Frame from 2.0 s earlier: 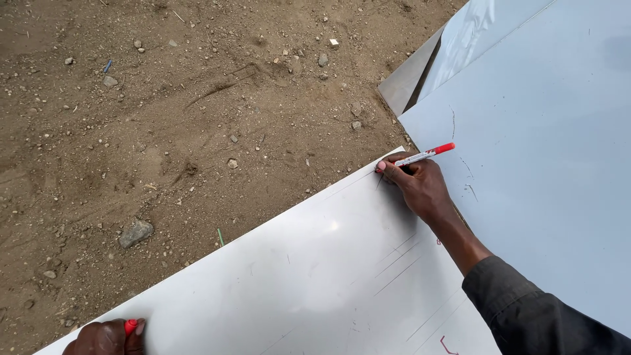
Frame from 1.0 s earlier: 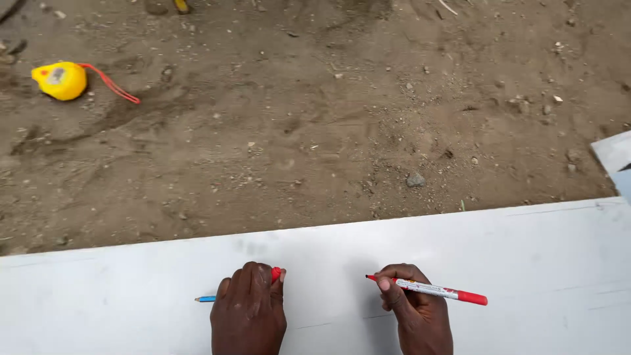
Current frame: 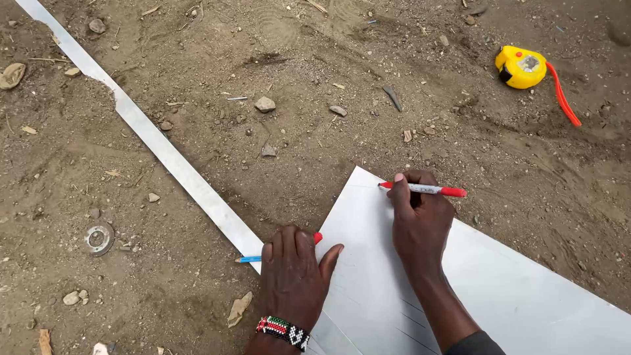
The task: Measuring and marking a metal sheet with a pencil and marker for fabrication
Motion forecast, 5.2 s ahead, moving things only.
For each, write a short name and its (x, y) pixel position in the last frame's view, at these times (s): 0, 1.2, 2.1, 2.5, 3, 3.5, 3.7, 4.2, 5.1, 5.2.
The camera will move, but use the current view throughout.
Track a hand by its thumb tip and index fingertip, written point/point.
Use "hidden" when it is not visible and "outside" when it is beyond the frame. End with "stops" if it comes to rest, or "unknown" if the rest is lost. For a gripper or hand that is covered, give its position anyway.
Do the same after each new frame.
red and white marker: (423, 188) (448, 223) (516, 269) (510, 280) (535, 275) (522, 264) (523, 265) (520, 268) (508, 288) (479, 247)
blue pencil: (250, 259) (258, 252) (259, 254) stops
right hand: (400, 177)/(396, 186) (422, 203)/(416, 201) (484, 243)/(469, 248) (476, 262)/(462, 283) (492, 247)/(484, 245) (484, 240)/(471, 253) (489, 240)/(473, 251) (483, 244)/(471, 255) (468, 259)/(466, 252) (449, 225)/(441, 217)

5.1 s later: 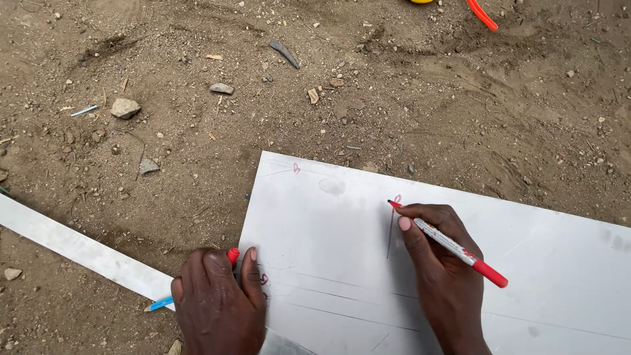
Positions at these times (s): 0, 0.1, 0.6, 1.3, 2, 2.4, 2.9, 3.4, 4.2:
red and white marker: (447, 243) (405, 208) (351, 169) (327, 173) (350, 189) (345, 191) (359, 190) (399, 215) outside
red marker cap: (233, 255) (232, 256) (233, 255) (233, 253) (232, 252) (232, 252) (231, 251) (230, 255) (298, 266)
left hand: (248, 250)/(230, 268) (249, 251)/(229, 268) (247, 251)/(228, 268) (245, 249)/(229, 267) (244, 250)/(227, 268) (245, 250)/(228, 267) (245, 249)/(228, 266) (243, 253)/(226, 267) (329, 256)/(299, 279)
right hand: (399, 222)/(396, 214) (366, 192)/(358, 185) (319, 160)/(316, 197) (291, 173)/(299, 196) (315, 181)/(309, 181) (311, 186)/(304, 189) (318, 178)/(317, 185) (358, 194)/(348, 190) outside

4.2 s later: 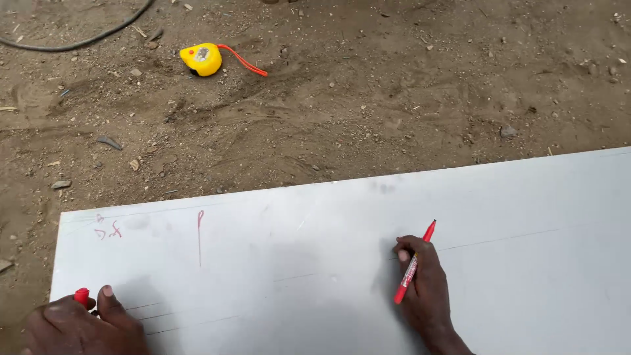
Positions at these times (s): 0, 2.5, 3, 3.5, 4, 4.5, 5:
red and white marker: (414, 262) outside outside outside outside outside outside
red marker cap: (81, 296) hidden hidden hidden (493, 189) stops
right hand: (406, 258)/(398, 244) outside outside outside outside outside outside

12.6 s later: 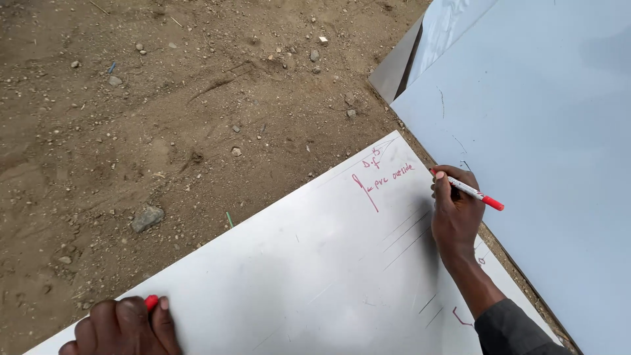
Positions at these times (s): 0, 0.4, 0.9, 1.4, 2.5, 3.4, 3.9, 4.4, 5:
red and white marker: (466, 189) outside hidden hidden hidden hidden hidden hidden hidden
red marker cap: (151, 303) outside hidden hidden hidden hidden hidden hidden hidden
left hand: (165, 297)/(148, 306) outside unknown
right hand: (442, 173)/(431, 174) outside unknown

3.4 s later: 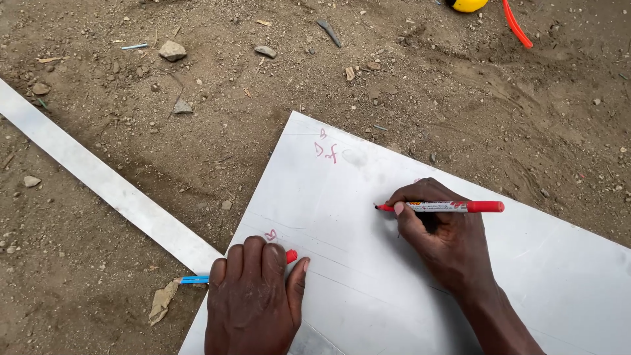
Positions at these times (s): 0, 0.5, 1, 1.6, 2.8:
red and white marker: (440, 207) (444, 206) (458, 210) (448, 218) (461, 213)
right hand: (399, 206)/(390, 210) (404, 200)/(396, 204) (413, 199)/(403, 206) (409, 216)/(400, 217) (419, 201)/(412, 205)

